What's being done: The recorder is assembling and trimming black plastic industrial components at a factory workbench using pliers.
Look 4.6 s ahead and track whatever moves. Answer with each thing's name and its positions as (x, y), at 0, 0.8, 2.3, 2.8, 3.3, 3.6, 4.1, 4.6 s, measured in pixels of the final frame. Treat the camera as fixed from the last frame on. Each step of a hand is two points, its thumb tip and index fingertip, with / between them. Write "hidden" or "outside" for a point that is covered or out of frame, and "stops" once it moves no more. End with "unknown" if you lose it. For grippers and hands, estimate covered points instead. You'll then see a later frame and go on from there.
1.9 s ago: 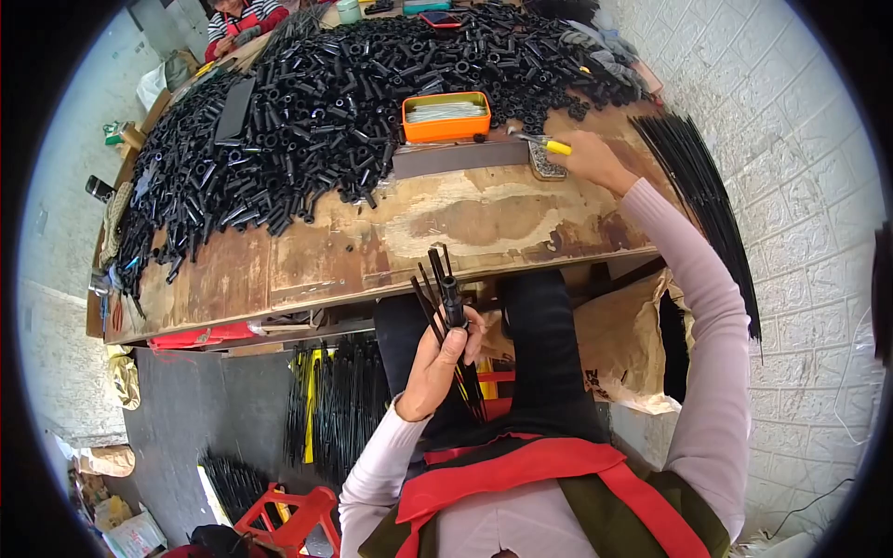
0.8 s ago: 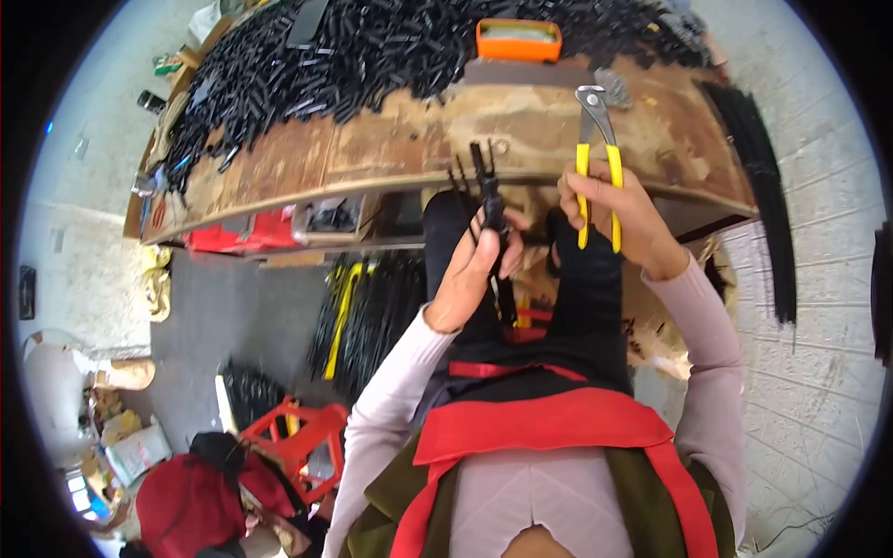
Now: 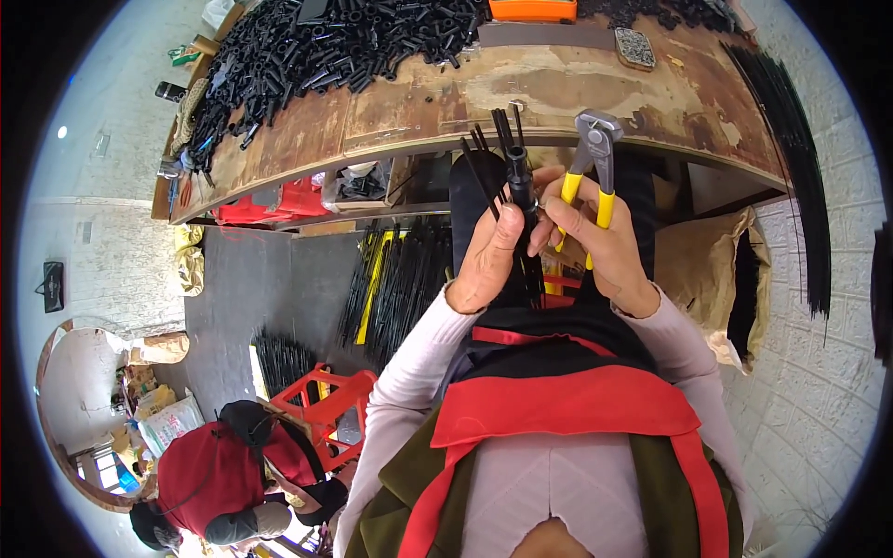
yellow-handled pliers: (592, 179) (594, 245) (607, 111) (625, 102) stops
black umbrella rib assembly with runner: (518, 202) (525, 199) (401, 141) (583, 186) (588, 250) (574, 238) (550, 231) (564, 250)
left hand: (510, 205)/(553, 176) (505, 199)/(555, 196) (370, 115)/(412, 113) (386, 167)/(435, 141) (539, 236)/(558, 238) (567, 237)/(561, 205) (564, 224)/(543, 220) (568, 241)/(550, 225)
right hand: (553, 204)/(543, 203) (610, 266)/(610, 267) (615, 141)/(618, 109) (703, 216)/(706, 182) (598, 265)/(604, 236) (569, 232)/(564, 209) (557, 226)/(564, 207) (606, 248)/(596, 227)

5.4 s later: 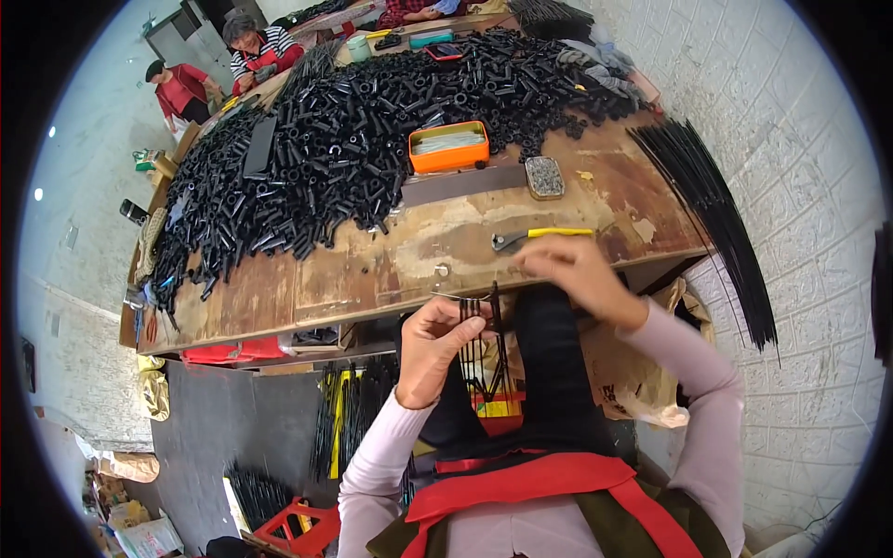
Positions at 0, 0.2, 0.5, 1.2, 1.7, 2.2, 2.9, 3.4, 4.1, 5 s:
black umbrella rib assembly with runner: (481, 342) (491, 329) (478, 318) (506, 378) (529, 391) (542, 389) (574, 391) (505, 405) (463, 381) (425, 369)
small round black plastic cap: hidden hidden hidden (534, 313) (561, 339) (574, 339) (591, 362) (482, 343) (427, 323) (386, 329)
left hand: (476, 322)/(469, 321) (491, 314)/(485, 307) (480, 308)/(469, 302) (525, 361)/(535, 318) (551, 366)/(558, 339) (564, 366)/(562, 347) (567, 372)/(576, 360) (507, 365)/(479, 337) (444, 341)/(427, 305) (409, 342)/(393, 314)
right hand: (532, 268)/(521, 266) (535, 149)/(538, 145) (515, 148)/(514, 135) (550, 306)/(536, 300) (580, 335)/(570, 330) (582, 353)/(584, 338) (602, 374)/(601, 360) (517, 359)/(503, 299) (459, 371)/(457, 360) (432, 381)/(439, 378)

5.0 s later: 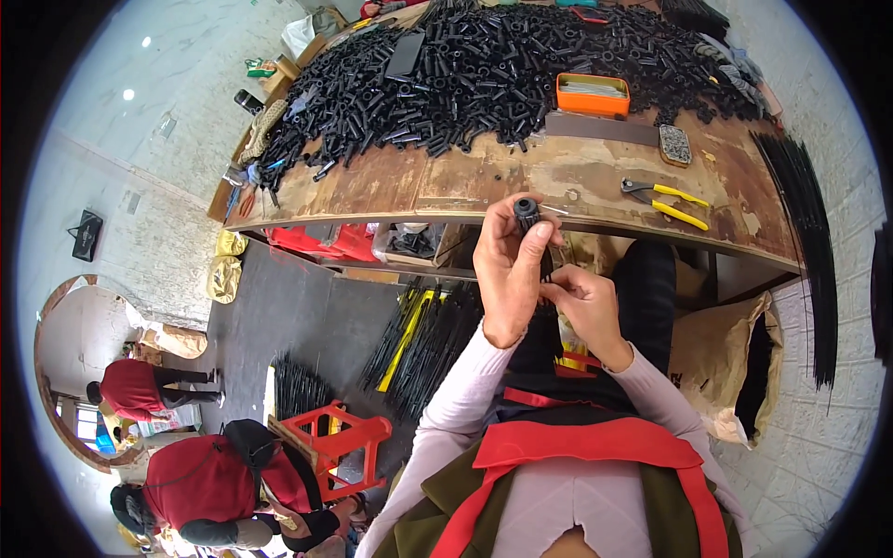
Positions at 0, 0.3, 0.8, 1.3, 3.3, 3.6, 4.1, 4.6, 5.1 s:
yellow-handled pliers: (664, 199) (664, 199) (654, 187) (657, 199) (644, 315) (644, 355) (649, 315) (645, 299) (621, 319)
black umbrella rib assembly with runner: (543, 268) (548, 273) (573, 250) (584, 257) (584, 314) (593, 327) (588, 301) (584, 301) (568, 308)
small round black plastic cap: (526, 209) (530, 212) (559, 209) (581, 239) (582, 298) (594, 313) (588, 284) (583, 286) (565, 289)
left hand: (547, 224)/(535, 199) (551, 222)/(546, 203) (578, 219)/(579, 226) (596, 246)/(589, 251) (614, 323)/(622, 286) (615, 337)/(630, 307) (617, 312)/(629, 283) (612, 310)/(620, 283) (590, 307)/(586, 295)
right hand: (540, 290)/(547, 289) (544, 284)/(550, 283) (663, 226)/(667, 205) (641, 241)/(636, 217) (666, 339)/(661, 290) (647, 401)/(630, 361) (658, 350)/(654, 316) (655, 326)/(658, 284) (610, 334)/(607, 318)

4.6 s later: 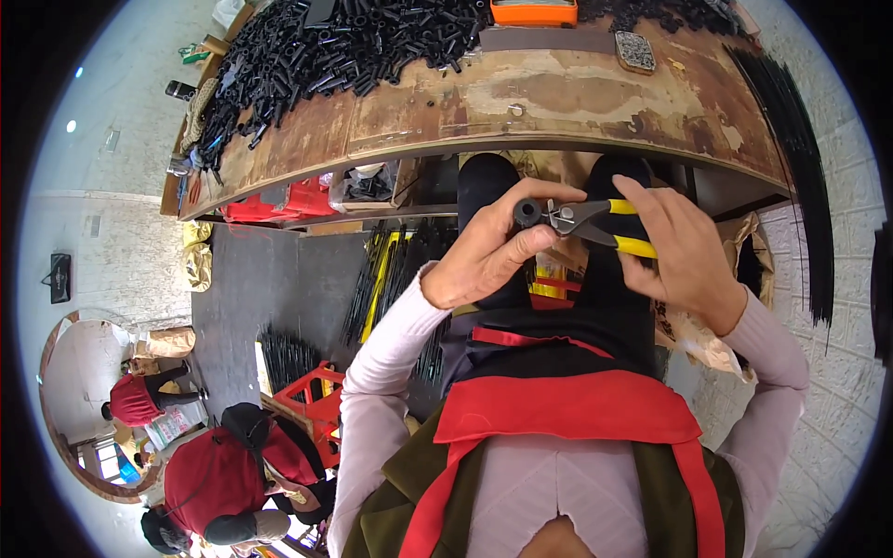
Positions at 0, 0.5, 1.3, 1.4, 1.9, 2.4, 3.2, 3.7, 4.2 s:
yellow-handled pliers: (606, 223) (580, 247) (602, 273) (603, 268) (625, 157) (631, 53) (664, 34) (662, 144) (648, 220)
black umbrella rib assembly with runner: (530, 230) (515, 239) (523, 253) (524, 249) (490, 182) (541, 158) (530, 195) (546, 207) (534, 252)
small round black plastic cap: (527, 212) (508, 218) (525, 237) (525, 231) (486, 166) (540, 145) (528, 179) (545, 186) (535, 221)
left hand: (563, 240)/(577, 205) (539, 237)/(537, 222) (552, 259)/(536, 245) (555, 255)/(539, 240) (508, 178)/(521, 151) (544, 139)/(569, 144) (534, 181)/(561, 169) (546, 189)/(575, 171) (536, 228)/(573, 193)
right hand: (626, 253)/(625, 204) (573, 264)/(569, 245) (598, 291)/(608, 305) (598, 284)/(610, 300) (634, 166)/(637, 153) (645, 66)/(643, 59) (649, 51)/(654, 57) (613, 170)/(611, 166) (585, 234)/(598, 218)

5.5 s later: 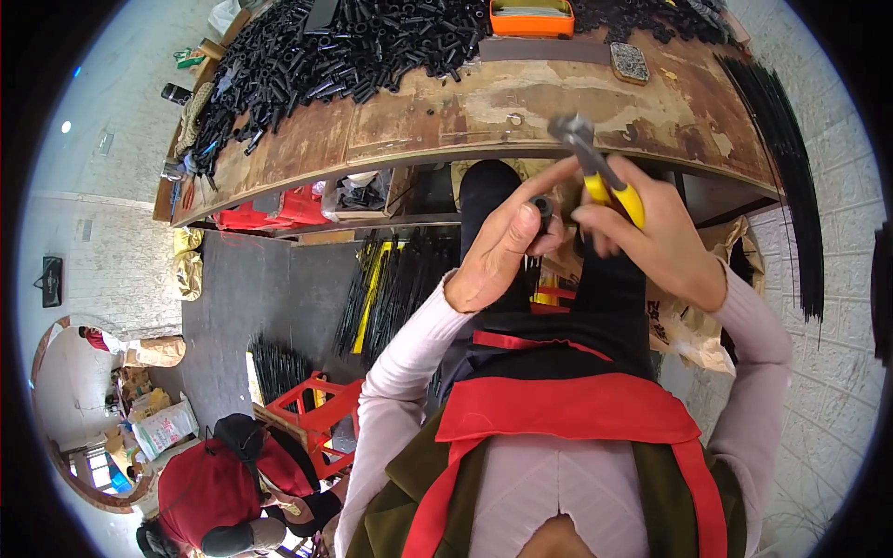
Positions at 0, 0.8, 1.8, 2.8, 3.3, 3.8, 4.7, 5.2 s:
yellow-handled pliers: (597, 170) (620, 256) (696, 124) (714, 145) stops
black umbrella rib assembly with runner: (537, 237) (542, 242) (276, 242) hidden hidden hidden hidden hidden
bundle of long black umbrella ribs: hidden hidden hidden hidden (797, 80) outside (514, 76) (553, 92)
single thin black umbrella rib: hidden hidden hidden hidden hidden hidden (705, 212) (709, 235)
left hand: (527, 207)/(566, 175) (537, 228)/(553, 243) (89, 106)/(131, 61) (527, 212)/(535, 191) (596, 287)/(611, 275) (627, 239)/(647, 234) (528, 135)/(557, 135) (559, 156)/(578, 156)
right hand: (588, 222)/(599, 214) (615, 276)/(629, 294) (693, 140)/(706, 130) (776, 153)/(776, 153) (810, 109)/(814, 122) outside/(735, 2) (718, 128)/(720, 124) (702, 182)/(704, 180)

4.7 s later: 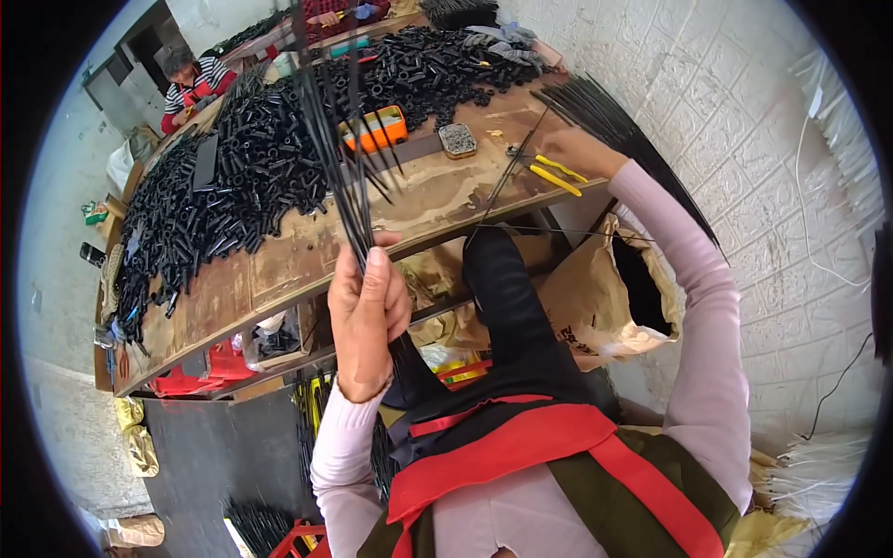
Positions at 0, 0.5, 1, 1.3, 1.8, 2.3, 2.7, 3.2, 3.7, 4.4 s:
bundle of long black umbrella ribs: (349, 209) (383, 207) (389, 199) (400, 195) (365, 192) (379, 212) (385, 213) (389, 219) (384, 215) (374, 209)
single thin black umbrella rib: (565, 232) (576, 248) (590, 247) (611, 100) hidden hidden hidden hidden hidden hidden
left hand: (371, 250)/(395, 240) (402, 255)/(419, 248) (408, 246)/(422, 241) (408, 257)/(431, 246) (380, 272)/(397, 259) (376, 249)/(423, 232) (386, 211)/(415, 203) (393, 231)/(420, 220) (366, 214)/(410, 207) (343, 168)/(380, 171)
right hand: (546, 156)/(548, 151) (550, 209)/(551, 206) (594, 255)/(596, 252) (595, 112)/(602, 115) (513, 129)/(524, 113) (326, 71)/(305, 95) (352, 118)/(324, 118) (342, 133)/(316, 154) (339, 141)/(316, 162) (392, 270)/(379, 270)

